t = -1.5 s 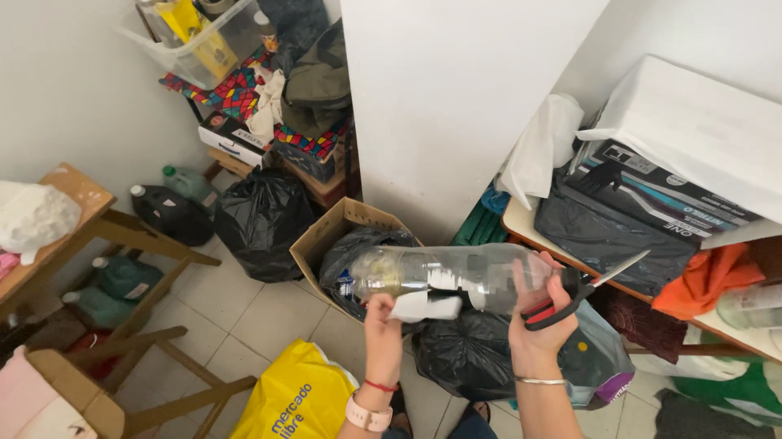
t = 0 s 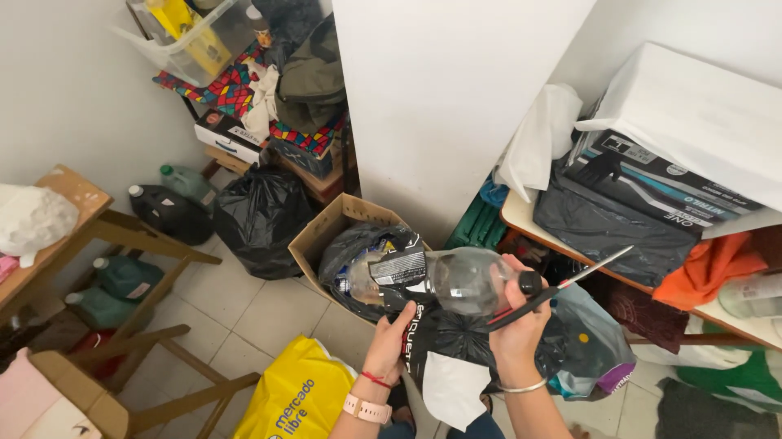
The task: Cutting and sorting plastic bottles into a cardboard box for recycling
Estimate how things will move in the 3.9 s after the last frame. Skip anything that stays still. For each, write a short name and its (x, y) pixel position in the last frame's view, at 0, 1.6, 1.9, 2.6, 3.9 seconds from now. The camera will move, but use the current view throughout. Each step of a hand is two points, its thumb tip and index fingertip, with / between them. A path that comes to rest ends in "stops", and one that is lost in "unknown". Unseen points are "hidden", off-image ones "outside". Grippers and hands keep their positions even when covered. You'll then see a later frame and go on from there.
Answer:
clear plastic bottle with black cap: (440, 280) (439, 294) (432, 292) hidden (395, 283)
scissors with red and black handles: (552, 290) (555, 311) (542, 306) hidden (451, 347)
black and white bottle label: (437, 351) (436, 345) (368, 271) (386, 270) hidden
left hand: (413, 303)/(417, 308) (407, 311)/(417, 295) (371, 285)/(359, 267) (377, 297)/(372, 290) (380, 270)/(376, 252)
right hand: (513, 281)/(514, 269) (520, 295)/(521, 290) (521, 288)/(518, 283) unknown

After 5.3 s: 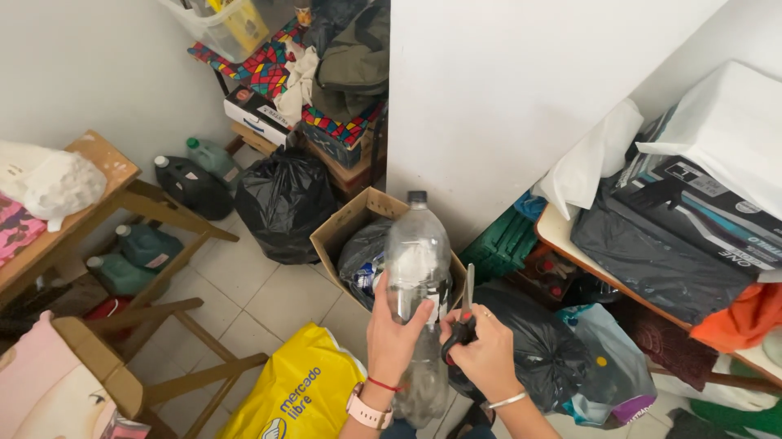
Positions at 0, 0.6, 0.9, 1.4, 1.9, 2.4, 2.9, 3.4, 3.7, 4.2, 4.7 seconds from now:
clear plastic bottle with black cap: (418, 305) (375, 319) (341, 341) (370, 336) (370, 335) (369, 334) (370, 330) (402, 310) (412, 295) (432, 289) (438, 286)
scissors with red and black handles: (466, 317) (470, 291) (444, 268) (450, 253) (457, 248) (452, 247) (451, 252) (437, 267) (453, 278) (462, 286) (470, 286)
left hand: (428, 304)/(387, 273) (373, 307)/(349, 286) (342, 327)/(308, 314) (359, 323)/(346, 304) (359, 323)/(348, 305) (358, 320)/(347, 304) (361, 316)/(346, 301) (367, 285)/(403, 278) (396, 270)/(391, 262) (432, 286)/(432, 270) (428, 286)/(424, 271)
right hand: (447, 326)/(457, 327) (452, 315)/(456, 312) (432, 288)/(433, 281) (438, 271)/(437, 262) (449, 273)/(442, 266) (444, 270)/(435, 265) (439, 272)/(439, 260) (427, 288)/(433, 271) (435, 290)/(435, 277) (433, 313)/(448, 262) (437, 315)/(456, 257)

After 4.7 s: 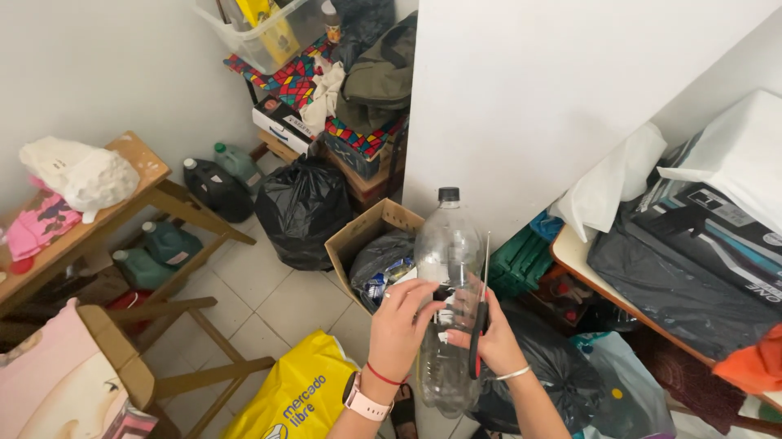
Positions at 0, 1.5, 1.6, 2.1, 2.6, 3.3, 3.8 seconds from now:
clear plastic bottle with black cap: (448, 302) (467, 297) (467, 298) (474, 289) (479, 297) (494, 333) (485, 314)
scissors with red and black handles: (481, 305) (502, 306) (500, 305) (502, 300) (511, 301) (529, 338) (515, 323)
left hand: (438, 302)/(435, 286) (432, 302)/(436, 292) (440, 304)/(447, 295) (450, 308)/(447, 293) (429, 293)/(436, 290) (413, 283)/(418, 278) (434, 279)/(435, 279)
right hand: (446, 332)/(469, 275) (478, 308)/(487, 274) (474, 312)/(479, 276) (461, 316)/(494, 272) (475, 313)/(502, 283) (496, 339)/(518, 322) (478, 321)/(508, 306)

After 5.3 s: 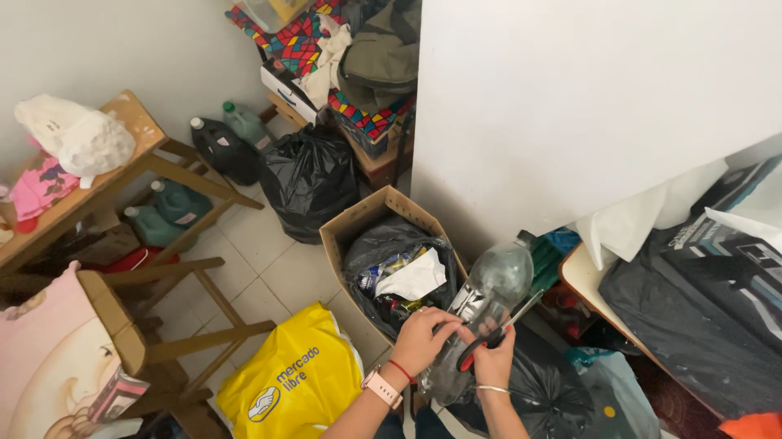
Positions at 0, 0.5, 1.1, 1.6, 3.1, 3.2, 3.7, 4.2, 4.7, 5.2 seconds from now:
clear plastic bottle with black cap: (481, 315) (490, 324) (446, 317) (390, 300) (375, 312) (364, 308) (371, 310) (363, 311) (370, 313) (363, 312)
scissors with red and black handles: (503, 329) (517, 337) (481, 337) (461, 348) (438, 351) (435, 377) (441, 380) (433, 378) (420, 354) (423, 370)
left hand: (457, 322)/(461, 323) (402, 290)/(406, 275) (426, 323)/(444, 299) (386, 313)/(361, 262) (371, 326)/(351, 281) (355, 319)/(345, 276) (359, 318)/(363, 282) (355, 322)/(358, 288) (355, 313)/(359, 284) (349, 317)/(348, 281)
right hand: (462, 325)/(495, 313) (474, 336)/(515, 319) (464, 346)/(474, 301) (453, 382)/(471, 370) (412, 379)/(427, 305) (406, 421)/(423, 330) (412, 418)/(427, 329) (410, 412)/(421, 327) (397, 401)/(413, 321) (394, 413)/(412, 326)

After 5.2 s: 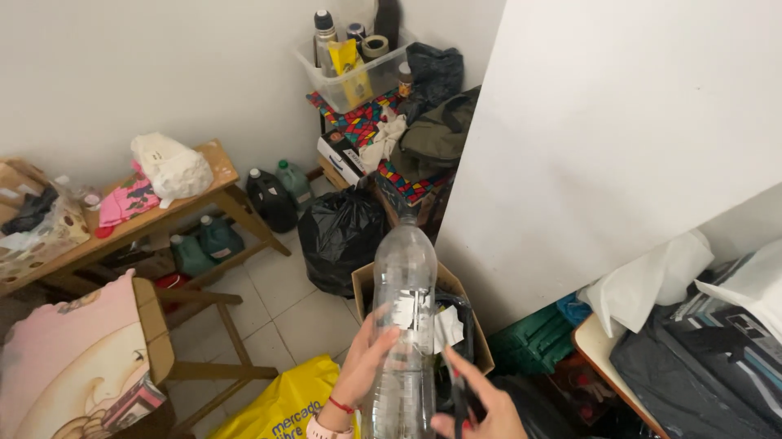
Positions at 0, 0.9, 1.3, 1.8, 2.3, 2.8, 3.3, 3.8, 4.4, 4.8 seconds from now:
scissors with red and black handles: (455, 378) (446, 389) (447, 381) (472, 362) (463, 356) (454, 374) (453, 374) (449, 369) (448, 376) (446, 379)
left hand: (396, 325)/(391, 303) (399, 312)/(378, 288) (413, 316)/(382, 288) (403, 316)/(378, 291) (417, 324)/(389, 294) (415, 322)/(395, 296) (411, 318)/(385, 292) (409, 323)/(396, 302) (415, 323)/(393, 300) (414, 321)/(389, 298)
right hand: (429, 409)/(446, 342) (429, 429)/(442, 364) (417, 418)/(445, 354) (440, 390)/(464, 332) (434, 391)/(458, 332) (425, 403)/(451, 342) (426, 401)/(451, 342) (420, 402)/(448, 343) (422, 409)/(445, 350) (419, 402)/(448, 347)

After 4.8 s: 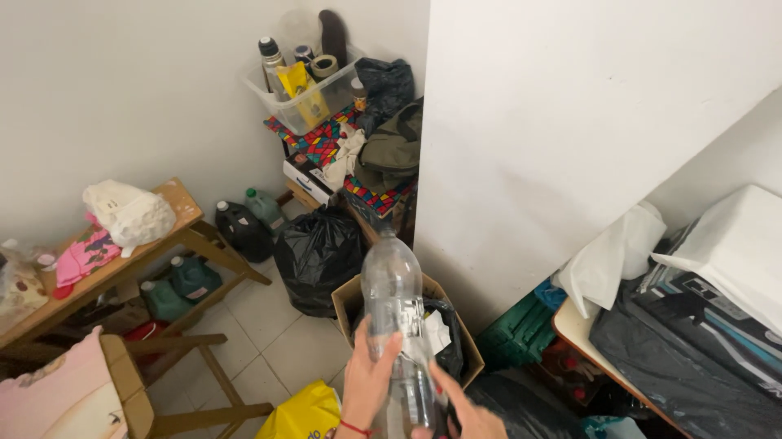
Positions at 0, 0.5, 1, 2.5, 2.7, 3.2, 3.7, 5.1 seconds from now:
clear plastic bottle with black cap: (398, 338) (397, 334) (392, 335) (388, 350) (390, 352) (391, 358) (386, 366) (388, 370)
scissors with red and black handles: (435, 388) (432, 384) (430, 386) (428, 399) (440, 401) (438, 392) (428, 404) (451, 366)
left hand: (395, 335)/(370, 315) (395, 335)/(376, 316) (388, 335)/(374, 317) (374, 336)/(385, 334) (374, 336)/(392, 346) (377, 340)/(392, 353) (367, 349)/(400, 363) (399, 354)/(387, 365)
right hand: (411, 416)/(434, 355) (409, 418)/(433, 353) (406, 417)/(430, 352) (411, 426)/(424, 367) (425, 430)/(435, 366) (433, 434)/(430, 366) (432, 438)/(421, 371) (458, 397)/(459, 373)

